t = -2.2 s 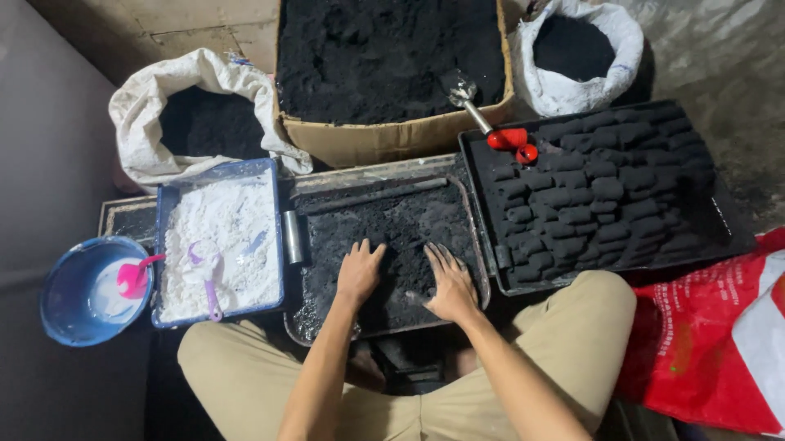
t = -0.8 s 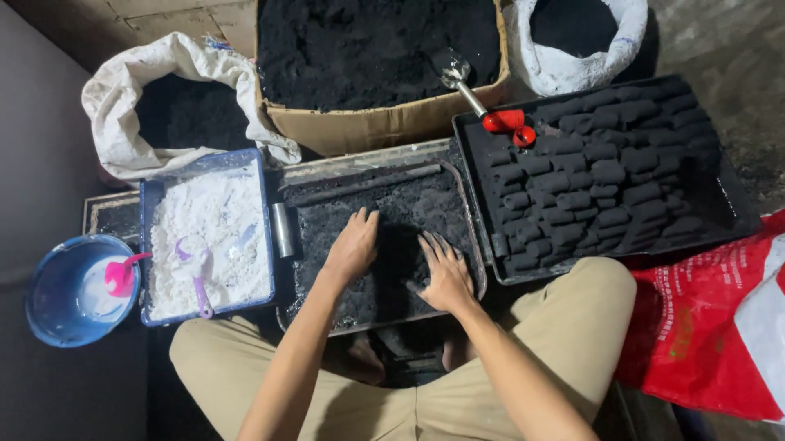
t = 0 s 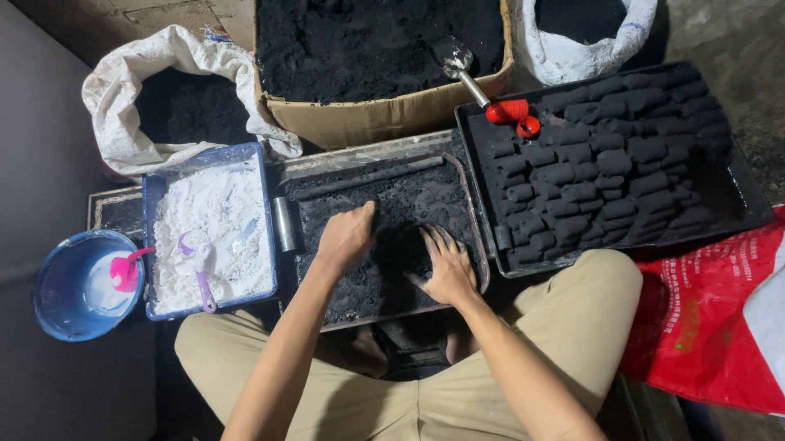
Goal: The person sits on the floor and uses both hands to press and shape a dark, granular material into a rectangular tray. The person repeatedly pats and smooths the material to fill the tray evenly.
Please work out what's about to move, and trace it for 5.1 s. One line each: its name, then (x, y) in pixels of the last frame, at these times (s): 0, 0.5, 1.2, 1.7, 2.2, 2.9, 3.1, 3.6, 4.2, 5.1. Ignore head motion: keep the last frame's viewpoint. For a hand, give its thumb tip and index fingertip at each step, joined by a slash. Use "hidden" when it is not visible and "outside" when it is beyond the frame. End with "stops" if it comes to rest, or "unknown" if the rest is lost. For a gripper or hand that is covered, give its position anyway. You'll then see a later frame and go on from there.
damp black charcoal mixture: (388, 249) (390, 248) (391, 247) (391, 248) (385, 245) (375, 243) (378, 242) (372, 244) (366, 244) (361, 248)
left hand: (370, 231)/(370, 214) (369, 241)/(365, 198) (369, 241)/(373, 232) (368, 241)/(370, 211) (365, 235)/(338, 208) (370, 261)/(333, 227) (383, 266)/(344, 226) (322, 288)/(328, 224) (325, 279)/(327, 222) (340, 284)/(334, 233)
right hand: (410, 279)/(421, 230) (410, 278)/(421, 230) (409, 277)/(422, 232) (411, 279)/(422, 231) (409, 273)/(429, 225) (407, 247)/(418, 211) (406, 252)/(418, 215) (406, 248)/(419, 216) (391, 262)/(414, 215) (372, 286)/(366, 239)

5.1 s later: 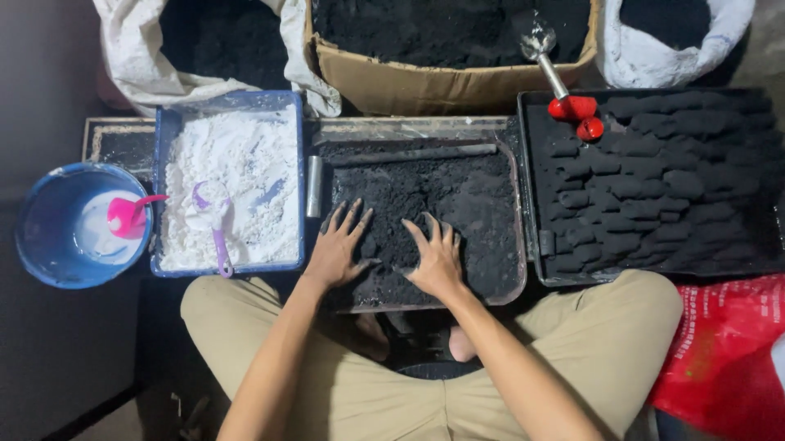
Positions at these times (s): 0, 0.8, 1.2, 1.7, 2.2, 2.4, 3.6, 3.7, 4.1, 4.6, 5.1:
damp black charcoal mixture: (397, 230) (397, 230) (397, 229) (399, 227) (398, 229) (396, 223) (400, 219) (398, 220) (400, 223) (412, 221) (413, 228)
left hand: (371, 265)/(372, 210) (370, 249)/(374, 207) (364, 240)/(372, 210) (375, 225)/(373, 215) (361, 243)/(369, 193) (369, 234)/(373, 193) (371, 211)/(370, 179) (369, 210)/(370, 179) (372, 199)/(363, 181) (398, 204)/(382, 186) (399, 233)/(390, 210)
right hand: (403, 272)/(405, 222) (406, 269)/(407, 222) (403, 266)/(408, 223) (403, 267)/(409, 225) (403, 267)/(409, 225) (405, 265)/(408, 223) (408, 270)/(409, 224) (405, 267)/(408, 224) (406, 265)/(410, 224) (410, 270)/(412, 224) (413, 268)/(428, 210)

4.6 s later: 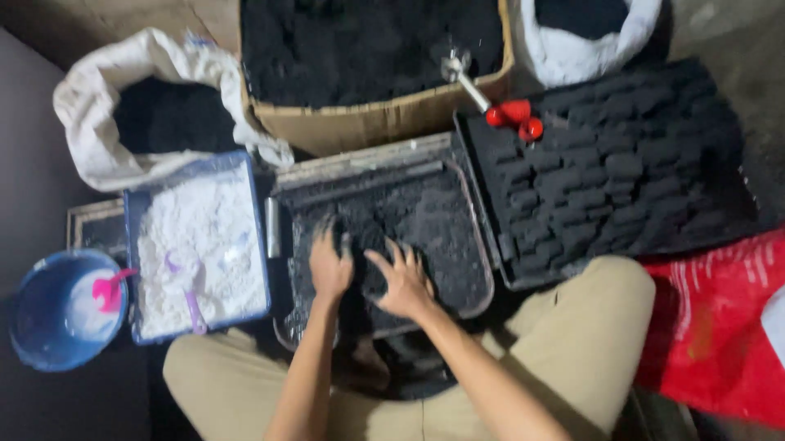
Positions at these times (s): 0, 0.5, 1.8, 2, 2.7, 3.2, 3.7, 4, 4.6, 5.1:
left hand: (350, 236)/(334, 221) (356, 264)/(346, 242) (343, 240)/(332, 221) (342, 237)/(332, 221) (371, 241)/(356, 214) (378, 255)/(370, 255) (336, 254)/(331, 239) (365, 252)/(351, 221) (350, 279)/(345, 252) (384, 309)/(354, 248)
right hand: (374, 298)/(368, 253) (376, 295)/(379, 237) (369, 283)/(377, 242) (371, 284)/(378, 244) (375, 288)/(391, 233) (385, 285)/(382, 248) (412, 257)/(403, 227) (387, 263)/(386, 218) (353, 275)/(353, 235) (393, 212)/(401, 201)

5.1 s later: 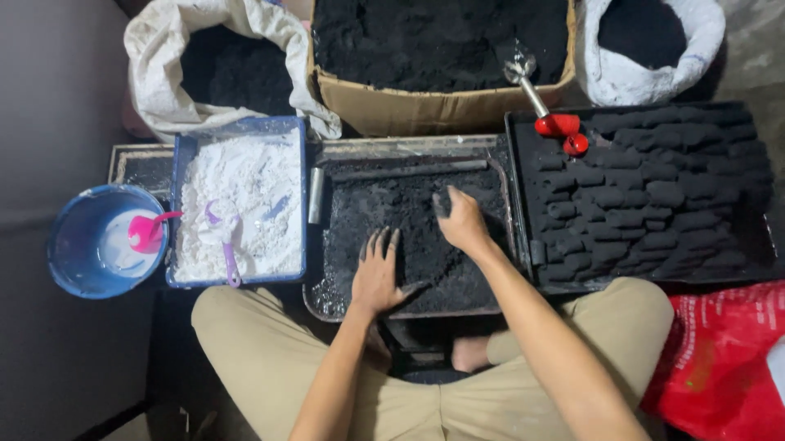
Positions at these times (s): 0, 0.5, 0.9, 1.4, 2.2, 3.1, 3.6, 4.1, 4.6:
damp black charcoal mixture: (412, 245) (422, 243) (426, 243) (423, 242) (417, 239) (430, 236) (422, 235) (414, 241) (407, 240)
left hand: (416, 292)/(396, 229) (411, 257)/(397, 230) (419, 254)/(415, 233) (408, 236)/(397, 227) (390, 243)/(392, 211) (420, 226)/(421, 200) (404, 199)/(391, 196) (386, 225)/(380, 210) (391, 211)/(393, 200)
right hand: (437, 200)/(444, 192) (444, 202)/(453, 197) (440, 233)/(441, 210) (440, 231)/(445, 208) (439, 230)/(444, 208) (441, 232)/(448, 208) (439, 229)/(444, 211) (430, 227)/(450, 202) (405, 253)/(406, 236)

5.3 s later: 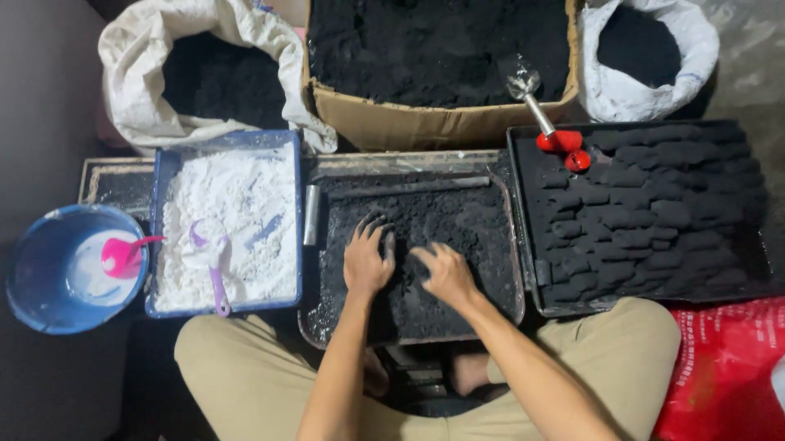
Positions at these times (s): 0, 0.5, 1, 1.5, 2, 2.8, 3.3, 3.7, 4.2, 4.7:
damp black charcoal mixture: (410, 263) (412, 264) (416, 262) stops
left hand: (392, 233)/(392, 226) (392, 233)/(392, 227) (403, 240)/(393, 224) (416, 259)/(412, 225) (409, 248)/(403, 252) (413, 241)/(392, 225) (407, 249)/(386, 217) (407, 251)/(392, 218) (403, 283)/(386, 242) (390, 280)/(385, 245)
right hand: (426, 275)/(413, 252) (426, 279)/(418, 248) (437, 243)/(430, 225) (432, 266)/(436, 231) (436, 256)/(440, 241) (443, 253)/(449, 239) (438, 249)/(455, 227) (422, 278)/(427, 240) (436, 283)/(433, 248) (422, 287)/(450, 231)

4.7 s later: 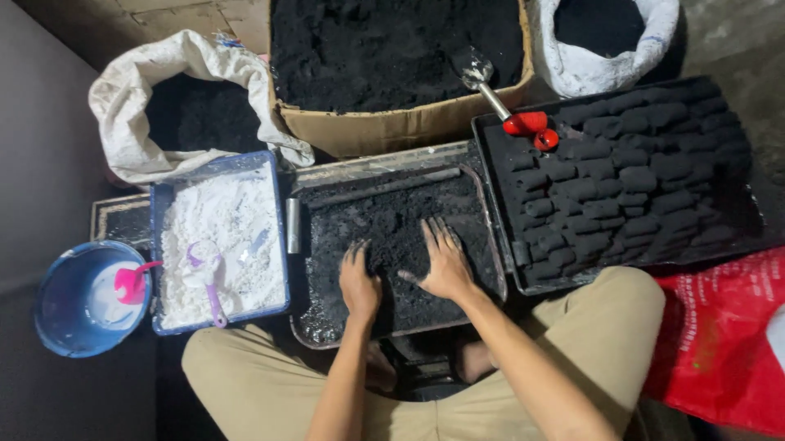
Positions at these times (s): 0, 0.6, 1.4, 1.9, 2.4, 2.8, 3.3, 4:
left hand: (374, 277)/(365, 244) (404, 264)/(383, 228) (368, 273)/(358, 242) (398, 236)/(390, 225) (423, 242)/(430, 202) (424, 230)/(424, 203) (401, 253)/(422, 219) (439, 274)/(440, 231)
right hand: (402, 280)/(423, 224) (428, 280)/(422, 231) (408, 278)/(421, 233) (418, 244)/(420, 217) (439, 216)/(427, 203) (423, 240)/(420, 222) (432, 243)/(441, 218) (439, 272)/(432, 227)

